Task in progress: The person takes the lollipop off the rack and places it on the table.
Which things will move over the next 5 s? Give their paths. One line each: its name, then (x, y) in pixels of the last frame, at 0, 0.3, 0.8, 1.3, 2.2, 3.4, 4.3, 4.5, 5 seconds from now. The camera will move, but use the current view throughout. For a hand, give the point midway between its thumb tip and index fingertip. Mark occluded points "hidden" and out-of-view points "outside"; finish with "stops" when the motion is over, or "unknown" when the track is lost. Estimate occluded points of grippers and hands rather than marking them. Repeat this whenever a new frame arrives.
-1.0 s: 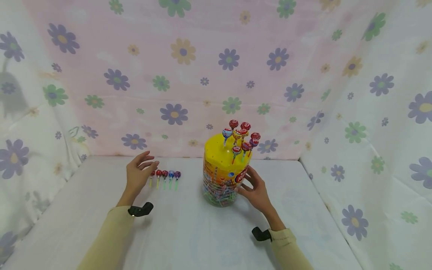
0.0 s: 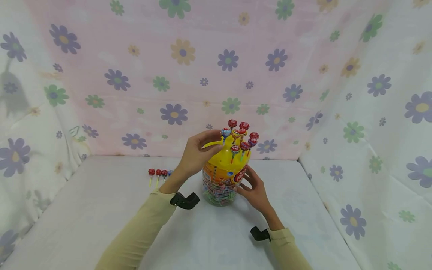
blue lollipop with yellow stick: (226, 133) (226, 135) (225, 128) (205, 129) (168, 141) (141, 169) (145, 174) (145, 174) (139, 172)
left hand: (216, 139) (220, 137) (220, 130) (199, 132) (163, 142) (136, 168) (138, 174) (139, 174) (135, 171)

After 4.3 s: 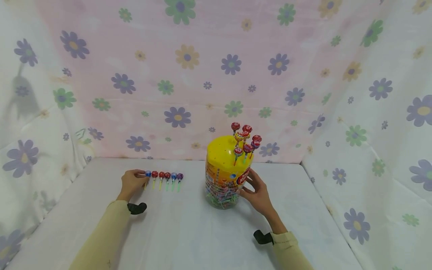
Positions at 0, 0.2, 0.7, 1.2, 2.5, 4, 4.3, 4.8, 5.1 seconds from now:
red lollipop with yellow stick: (235, 127) (235, 127) (235, 127) (235, 127) (235, 127) (235, 127) (232, 121) (202, 122) (185, 139)
left hand: (142, 176) (142, 175) (139, 173) (140, 179) (186, 155) (231, 129) (229, 122) (198, 125) (181, 140)

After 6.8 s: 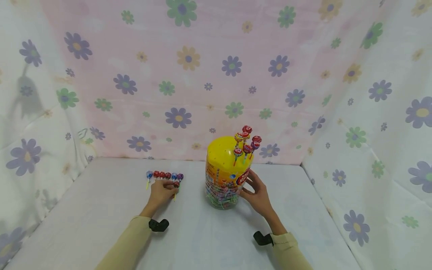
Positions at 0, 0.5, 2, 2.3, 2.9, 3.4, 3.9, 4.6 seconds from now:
orange lollipop with yellow stick: (238, 138) (238, 138) (238, 138) (238, 138) (238, 136) (227, 128) (203, 133) (152, 162)
left hand: (171, 187) (170, 184) (224, 141) (230, 140) (234, 138) (223, 128) (198, 134) (148, 163)

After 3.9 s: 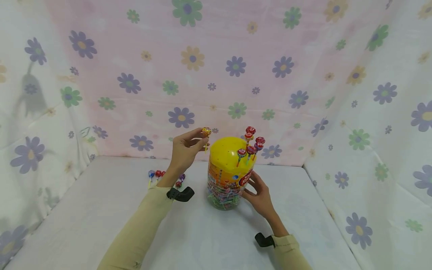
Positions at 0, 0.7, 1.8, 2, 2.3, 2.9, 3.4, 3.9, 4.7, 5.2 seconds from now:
orange lollipop with yellow stick: (206, 133) (154, 162) (144, 184) stops
left hand: (201, 134) (150, 162) (139, 185) (138, 186) (138, 186) (151, 173) (206, 160) (233, 154) (237, 151) (234, 150)

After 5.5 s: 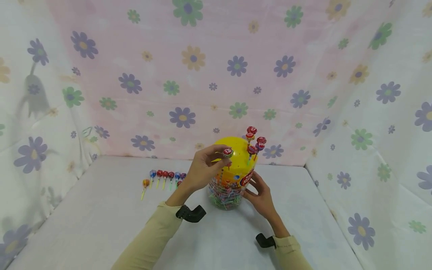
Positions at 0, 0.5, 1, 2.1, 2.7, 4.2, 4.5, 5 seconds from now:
green lollipop with red stick: (227, 154) (201, 157) (177, 173) (172, 187) stops
left hand: (225, 155) (197, 158) (173, 174) (168, 186) (162, 180) (248, 153) stops

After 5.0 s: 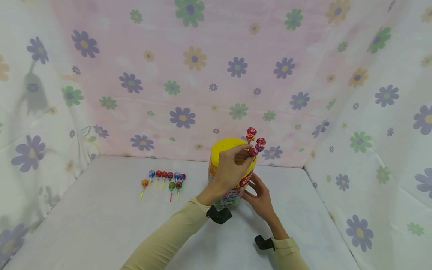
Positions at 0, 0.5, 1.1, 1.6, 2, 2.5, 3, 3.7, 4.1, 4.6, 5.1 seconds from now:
dark red lollipop with green stick: (252, 152) (250, 147) (229, 147) (190, 152) (167, 174) (166, 184) (166, 185) hidden hidden (166, 185) (166, 185)
left hand: (250, 152) (248, 148) (225, 148) (186, 153) (164, 173) (162, 183) (162, 184) (167, 169) (198, 153) (241, 143) (248, 140)

